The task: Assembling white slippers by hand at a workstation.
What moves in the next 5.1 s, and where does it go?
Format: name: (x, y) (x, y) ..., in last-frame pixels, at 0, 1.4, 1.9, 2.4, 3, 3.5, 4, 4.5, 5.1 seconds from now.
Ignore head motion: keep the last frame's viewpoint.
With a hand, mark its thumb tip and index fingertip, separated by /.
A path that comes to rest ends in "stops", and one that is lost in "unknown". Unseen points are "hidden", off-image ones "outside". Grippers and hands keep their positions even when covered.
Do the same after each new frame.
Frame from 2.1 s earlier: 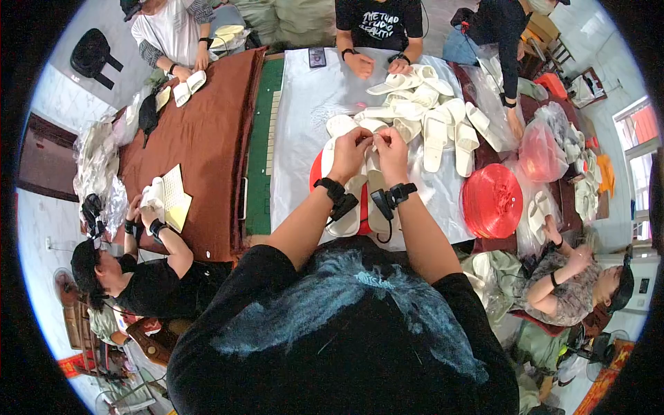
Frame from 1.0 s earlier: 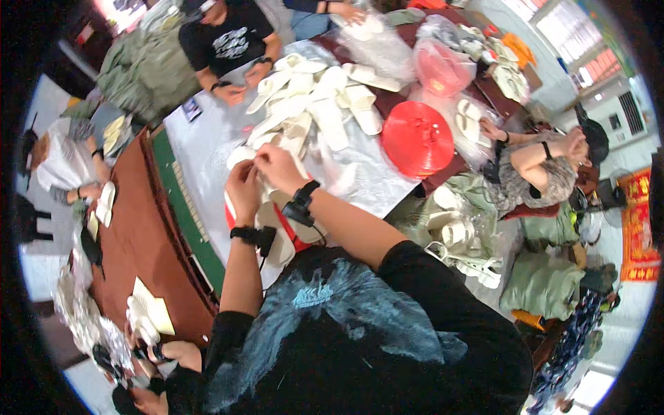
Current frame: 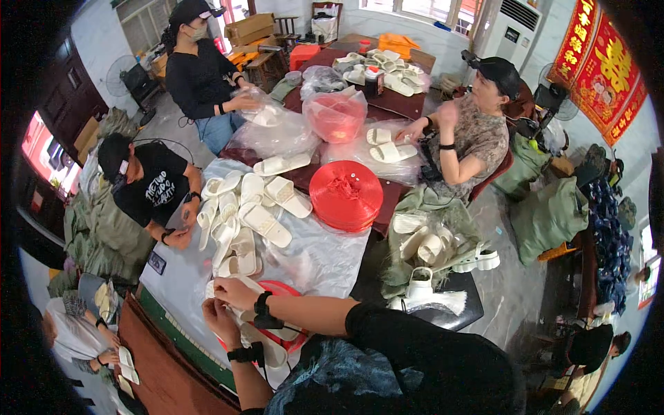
thin clear plastic tag fasteners: (215, 297) (238, 231) (239, 225) (238, 227) (235, 237) (231, 239) (230, 243) (234, 231) hidden
left hand: (217, 300)/(219, 301) (239, 234)/(239, 233) (241, 229)/(241, 228) (239, 230)/(239, 229) (237, 240)/(237, 239) (232, 243)/(232, 242) (231, 247)/(232, 246) (237, 235)/(236, 234) (193, 172)/(197, 175)
right hand: (214, 292)/(217, 290) (239, 228)/(241, 227) (240, 222)/(243, 220) (239, 224)/(242, 222) (237, 235)/(238, 232) (232, 236)/(235, 234) (230, 240)/(233, 238) (235, 228)/(238, 225) (335, 224)/(331, 214)

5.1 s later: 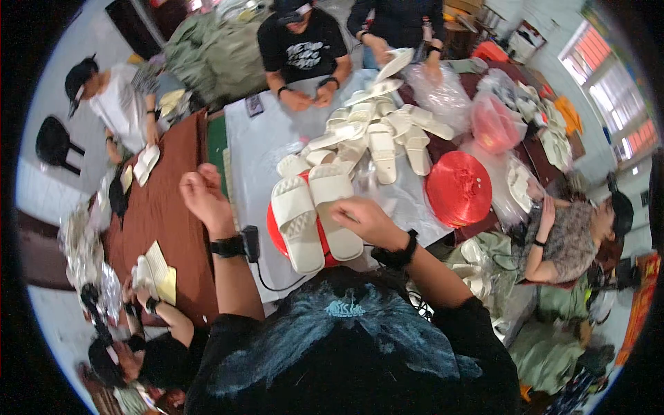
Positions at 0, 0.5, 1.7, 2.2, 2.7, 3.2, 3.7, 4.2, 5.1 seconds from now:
pair of white slippers: (316, 216) (346, 200) (453, 162) (453, 169) stops
thin clear plastic tag fasteners: hidden hidden (225, 203) (304, 238) (293, 239) hidden hidden hidden hidden
left hand: (193, 171)/(197, 175) (148, 198)/(152, 198) (193, 206)/(194, 205) (278, 248)/(280, 247) (262, 250)/(266, 246) (242, 222)/(244, 220) (292, 170)/(286, 168) stops
right hand: (335, 224)/(331, 214) (336, 215)/(337, 191) (439, 179)/(442, 171) (329, 212)/(316, 198) (316, 236)/(311, 233) (312, 193)/(314, 190) (313, 187)/(316, 184) (308, 192)/(313, 192) (305, 192)/(310, 192)

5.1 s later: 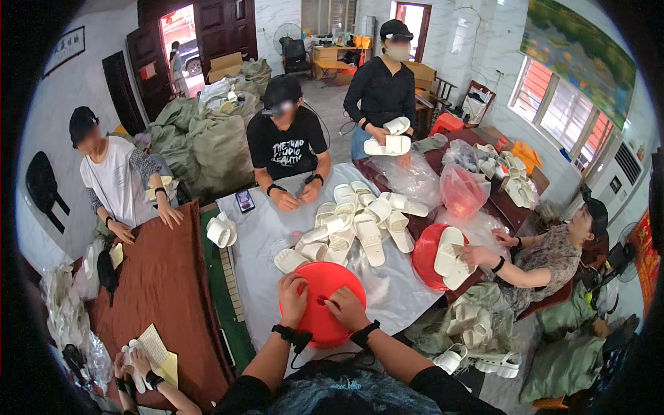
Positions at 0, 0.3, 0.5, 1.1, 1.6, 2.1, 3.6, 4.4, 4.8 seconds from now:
pair of white slippers: (134, 362) (134, 362) (134, 362) (134, 362) (134, 362) (134, 362) (134, 362) (134, 362) (176, 327)
left hand: (306, 287)/(305, 284) (307, 288)/(307, 284) (307, 288)/(307, 283) (307, 287)/(306, 282) (305, 290)/(305, 286) (306, 287)/(306, 283) (314, 292)/(314, 286) (227, 335)/(224, 325) (180, 336)/(164, 325)
right hand: (327, 302)/(331, 302) (327, 303)/(332, 302) (327, 303)/(333, 302) (327, 302)/(333, 302) (325, 304)/(330, 304) (327, 301)/(331, 300) (341, 291)/(343, 296) (362, 299)/(362, 304) (363, 299)/(364, 304)

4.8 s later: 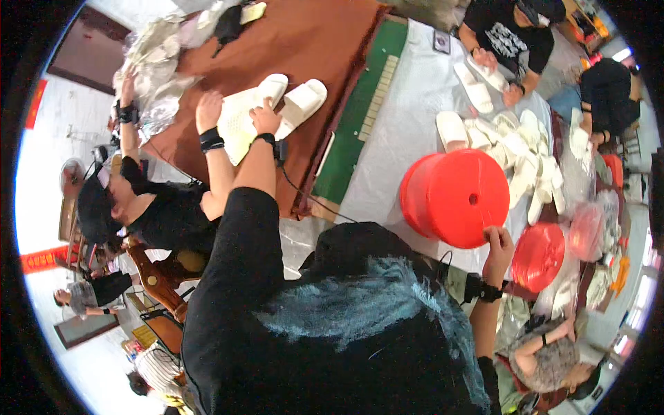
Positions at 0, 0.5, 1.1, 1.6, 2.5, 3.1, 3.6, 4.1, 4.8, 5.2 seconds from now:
pair of white slippers: (284, 104) (292, 110) (405, 161) (495, 214) (489, 218) stops
thin clear plastic tag fasteners: hidden hidden hidden (501, 214) (470, 280) (461, 279) (466, 269) (467, 246) hidden hidden
left hand: (282, 115)/(272, 96) (285, 111)/(284, 106) (375, 148)/(379, 137) (470, 198)/(476, 184) (464, 277)/(457, 272) (458, 276)/(450, 273) (463, 264)/(455, 261) (463, 242)/(454, 241) (436, 147)/(429, 142) (445, 142)/(437, 141)
right hand: (494, 232)/(489, 235) (487, 242)/(481, 244) (527, 238)/(520, 241) (505, 219)/(502, 217) (478, 285)/(477, 283) (470, 285)/(466, 286) (473, 281)/(473, 278) (477, 248)/(473, 252) (477, 223)/(476, 218) (477, 221)/(476, 215)

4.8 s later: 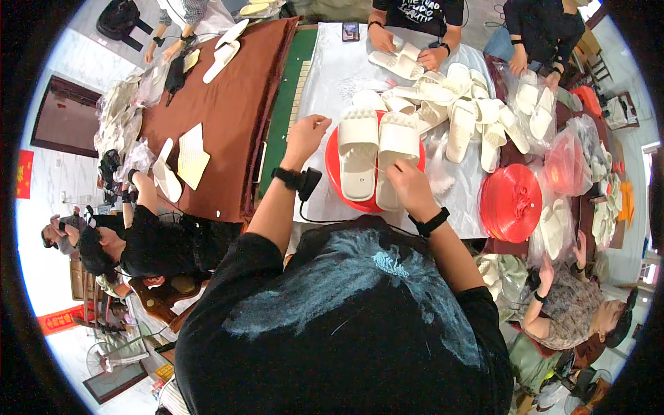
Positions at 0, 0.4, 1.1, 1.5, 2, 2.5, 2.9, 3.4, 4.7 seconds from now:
thin clear plastic tag fasteners: hidden hidden hidden hidden (380, 104) (392, 98) (394, 110) stops
left hand: (330, 123)/(327, 121) (343, 116)/(337, 118) (388, 105)/(404, 101) (387, 107)/(387, 108) (370, 107)/(376, 99) (388, 107)/(390, 96) (391, 113)/(389, 114) stops
right hand: (394, 178)/(392, 174) (393, 176)/(391, 172) (390, 175)/(385, 164) (397, 163)/(394, 149) (386, 113)/(386, 112) (398, 100)/(396, 95) (400, 107)/(398, 110) stops

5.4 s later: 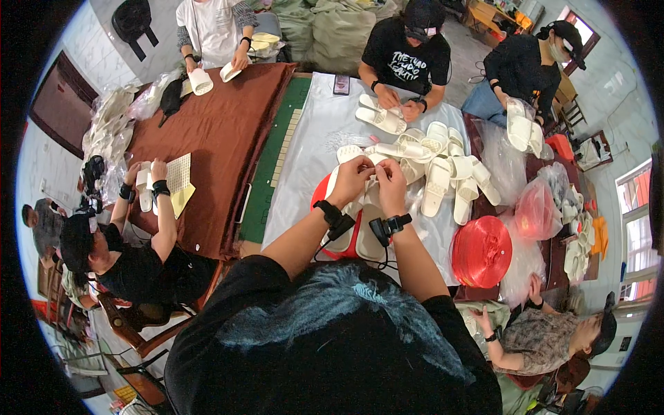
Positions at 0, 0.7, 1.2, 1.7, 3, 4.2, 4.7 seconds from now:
pair of white slippers: (357, 221) (357, 221) (357, 221) (357, 221) (357, 221) (423, 195) (497, 243)
thin clear plastic tag fasteners: (375, 168) (373, 166) (373, 167) (374, 167) (349, 152) (276, 175) (302, 194)
left hand: (374, 170)/(373, 168) (371, 169)/(371, 167) (371, 168)/(371, 167) (373, 170)/(373, 168) (342, 145)/(343, 146) (267, 187)/(266, 187) (294, 202)/(294, 199)
right hand: (379, 166)/(379, 166) (376, 166)/(377, 167) (376, 166)/(377, 168) (377, 167)/(377, 169) (373, 204)/(371, 192) (428, 201)/(438, 189) (466, 192)/(473, 186)

